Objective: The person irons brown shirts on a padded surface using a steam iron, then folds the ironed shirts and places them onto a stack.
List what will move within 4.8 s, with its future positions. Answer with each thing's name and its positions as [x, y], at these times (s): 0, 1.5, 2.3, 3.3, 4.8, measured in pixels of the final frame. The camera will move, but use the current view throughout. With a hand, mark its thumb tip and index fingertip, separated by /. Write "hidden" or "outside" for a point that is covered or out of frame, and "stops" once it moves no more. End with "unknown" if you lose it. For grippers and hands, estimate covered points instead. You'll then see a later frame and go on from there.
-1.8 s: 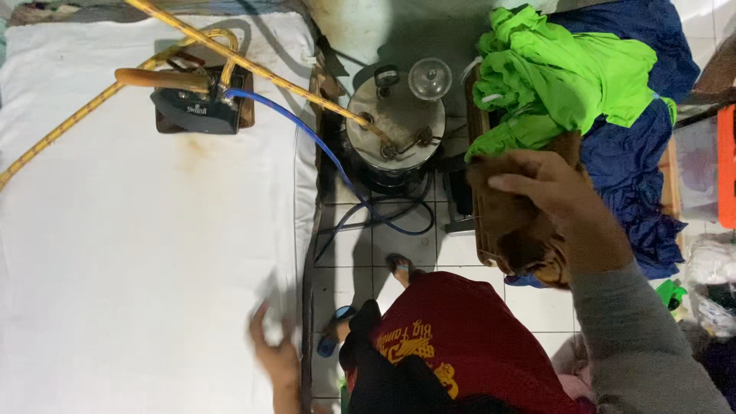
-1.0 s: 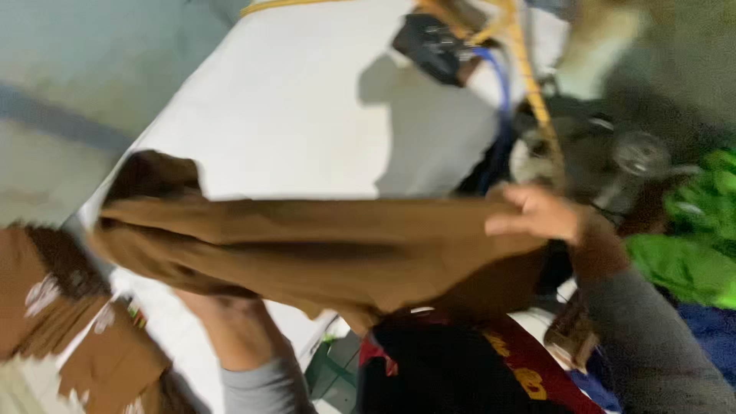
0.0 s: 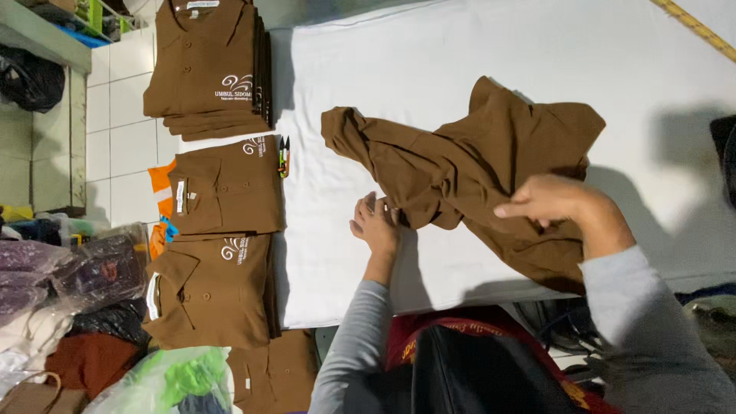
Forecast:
brown long-sleeved polo shirt: [466, 178] [499, 188] [495, 193] [483, 194] [476, 194]
left hand: [401, 214]/[387, 208] [460, 167]/[449, 170] [454, 162]/[452, 179] [415, 220]/[412, 215] [447, 259]/[448, 250]
right hand: [496, 211]/[526, 224] [456, 193]/[469, 169] [527, 198]/[520, 186] [460, 233]/[476, 223] [466, 256]/[467, 242]

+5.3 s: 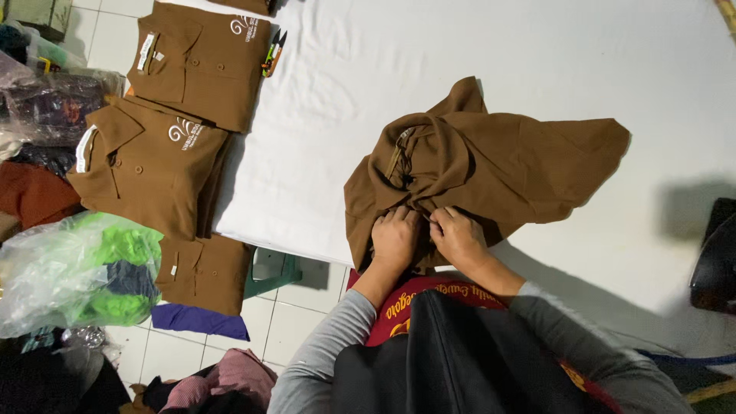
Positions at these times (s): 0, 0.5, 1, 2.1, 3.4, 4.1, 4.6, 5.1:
brown long-sleeved polo shirt: [460, 178] [456, 178] [459, 176] [462, 175] [446, 190] [455, 173] [447, 194] [460, 205]
left hand: [416, 226]/[413, 222] [426, 226]/[420, 226] [429, 219]/[425, 216] [411, 219]/[408, 223] [370, 149]/[366, 147] [383, 171]/[378, 163] [311, 219]/[325, 205] [288, 163]/[290, 141]
right hand: [432, 231]/[435, 226] [435, 226]/[437, 220] [436, 225]/[437, 221] [423, 238]/[426, 224] [427, 121]/[428, 120] [471, 108]/[463, 115] [578, 146]/[581, 149] outside/[735, 178]

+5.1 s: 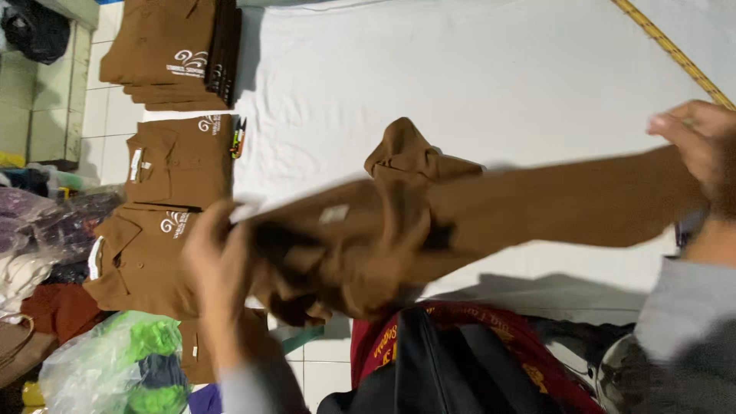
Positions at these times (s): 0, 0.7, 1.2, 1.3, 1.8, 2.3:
left hand: [248, 234]/[247, 215] [434, 233]/[422, 197] [417, 219]/[405, 206] [402, 206]/[388, 196] [400, 207]/[384, 187] [303, 242]/[295, 236]
right hand: [651, 129]/[653, 141] [649, 160]/[664, 150] [417, 196]/[397, 190] [415, 196]/[400, 193] [415, 195]/[398, 183] [505, 169]/[505, 162]

